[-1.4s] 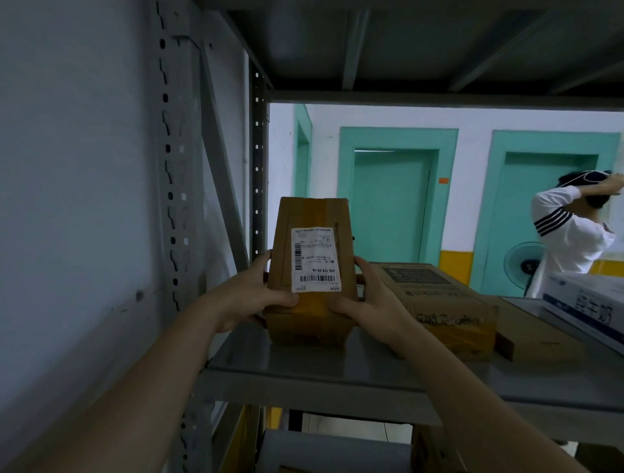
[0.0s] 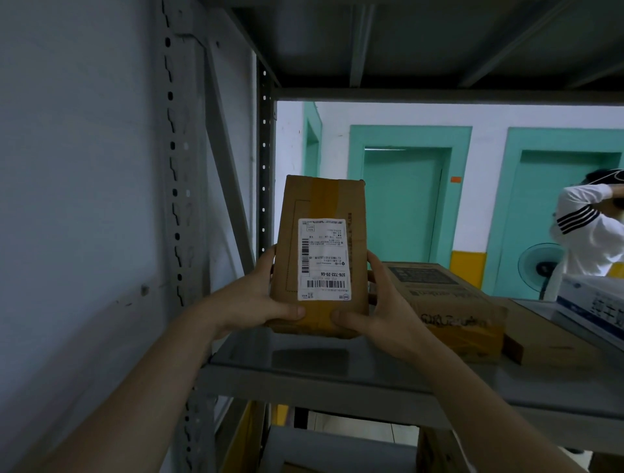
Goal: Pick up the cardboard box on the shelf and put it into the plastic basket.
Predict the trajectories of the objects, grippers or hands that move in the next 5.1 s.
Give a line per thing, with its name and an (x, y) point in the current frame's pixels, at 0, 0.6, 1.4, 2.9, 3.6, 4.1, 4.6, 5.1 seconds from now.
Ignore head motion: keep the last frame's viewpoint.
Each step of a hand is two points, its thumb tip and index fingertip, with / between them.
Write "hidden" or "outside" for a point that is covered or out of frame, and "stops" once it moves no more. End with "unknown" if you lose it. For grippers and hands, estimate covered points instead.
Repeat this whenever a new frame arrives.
brown cardboard box with yellow tape and white label: (320, 256) (325, 249) (309, 266) (294, 295) stops
narrow taped cardboard box with black print: (441, 308) (441, 308) (441, 308) (441, 308) (497, 310) (523, 309) (527, 305) (537, 294)
left hand: (309, 313)/(292, 242) (308, 317)/(292, 234) (298, 274)/(281, 232) (320, 223)/(310, 211) (431, 280)/(395, 268) (433, 285)/(407, 280) (418, 287)/(409, 285) (449, 254)/(432, 273)
right hand: (334, 314)/(360, 253) (337, 321)/(368, 245) (318, 282)/(335, 246) (372, 237)/(400, 230) (468, 279)/(488, 269) (468, 285)/(465, 298) (488, 270)/(472, 278) (479, 262)/(467, 253)

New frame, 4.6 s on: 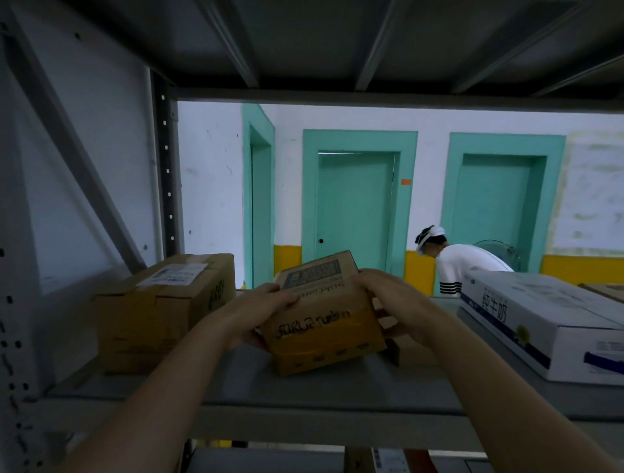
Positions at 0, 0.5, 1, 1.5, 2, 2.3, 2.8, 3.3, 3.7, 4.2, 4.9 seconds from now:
narrow taped cardboard box with black print: (320, 312) (308, 302) (305, 308) (307, 303) (314, 271) (315, 265) (315, 270) (315, 267) (314, 265) (312, 257) (302, 284)
left hand: (294, 294)/(292, 291) (307, 258)/(308, 278) (303, 262)/(307, 270) (320, 263)/(310, 267) (312, 284)/(298, 242) (310, 312)/(297, 246) (311, 330)/(287, 240) (309, 327)/(286, 240) (307, 322)/(285, 237) (303, 310)/(283, 229) (293, 252)/(292, 232)
right hand: (351, 273)/(342, 282) (346, 265)/(340, 256) (332, 264)/(328, 282) (329, 268)/(329, 274) (327, 301)/(345, 240) (325, 319)/(348, 245) (328, 328)/(352, 247) (327, 328)/(349, 249) (327, 325)/(348, 247) (322, 313)/(347, 236) (314, 255)/(314, 236)

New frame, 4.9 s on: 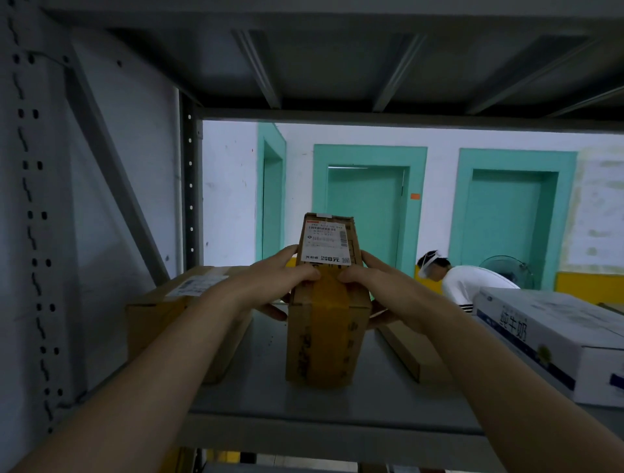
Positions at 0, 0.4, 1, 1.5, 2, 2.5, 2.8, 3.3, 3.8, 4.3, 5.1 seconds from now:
narrow taped cardboard box with black print: (328, 298) (317, 309) (316, 318) stops
flat cardboard box with red-bordered sticker: (414, 353) (414, 353) (414, 353) (414, 353) (414, 353) (414, 353) (414, 353) (493, 343) (509, 320) (557, 315) (545, 294)
left hand: (318, 266)/(316, 247) (310, 267)/(308, 270) (314, 271)/(308, 283) (305, 234)/(290, 234) (406, 232)/(389, 221) (443, 302)/(411, 288) (431, 333)/(409, 319) (430, 344)/(411, 333) (444, 330)/(408, 296) (490, 293)/(456, 283) (465, 296)/(430, 259)
right hand: (339, 270)/(337, 252) (330, 266)/(328, 275) (328, 276)/(328, 281) (354, 252)/(366, 258) (432, 252)/(444, 251) (467, 296)/(477, 288) (462, 321)/(474, 306) (458, 344)/(465, 335) (463, 323)/(469, 298) (471, 310)/(474, 291) (463, 313)/(455, 292)

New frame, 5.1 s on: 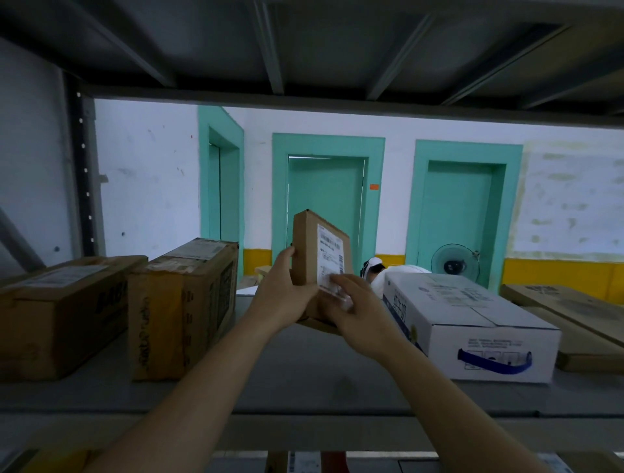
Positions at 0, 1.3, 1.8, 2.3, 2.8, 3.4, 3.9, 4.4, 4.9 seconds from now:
flat cardboard box with red-bordered sticker: (323, 271) (335, 274) (335, 275) (341, 277) (448, 305) outside hidden hidden hidden
left hand: (322, 279)/(299, 243) (315, 304)/(293, 240) (308, 313)/(286, 237) (314, 315)/(294, 236) (422, 356)/(394, 258) outside unknown
right hand: (324, 296)/(326, 276) (358, 313)/(385, 250) (359, 325)/(389, 252) (366, 328)/(400, 251) (488, 380)/(537, 286) unknown

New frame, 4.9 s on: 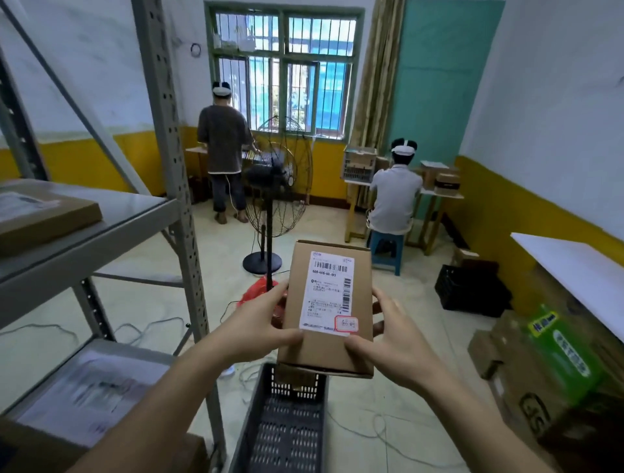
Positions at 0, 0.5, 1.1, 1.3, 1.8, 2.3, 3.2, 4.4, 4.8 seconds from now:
flat cardboard box with red-bordered sticker: (328, 308) (320, 275) (296, 328) (291, 353) (283, 396) (280, 412) stops
left hand: (303, 331)/(308, 277) (307, 295)/(306, 263) (291, 343)/(286, 320) (283, 368)/(279, 346) (278, 412)/(271, 391) (275, 425)/(263, 404) (272, 425)/(266, 407) (286, 346)/(278, 335) (289, 296)/(280, 285)
right hand: (341, 333)/(360, 281) (330, 292)/(337, 265) (302, 343)/(308, 321) (295, 367)/(303, 346) (286, 408)/(294, 389) (281, 426)/(289, 406) (278, 428)/(288, 410) (294, 349)/(303, 340) (306, 296)/(316, 286)

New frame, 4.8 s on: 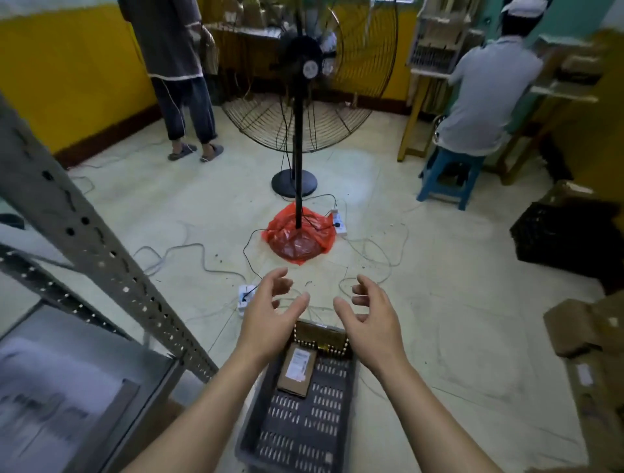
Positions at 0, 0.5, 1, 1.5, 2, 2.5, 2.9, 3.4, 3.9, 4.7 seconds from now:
left hand: (305, 295)/(290, 270) (228, 372)/(179, 317) unknown
right hand: (337, 297)/(358, 272) (327, 351)/(348, 275) unknown

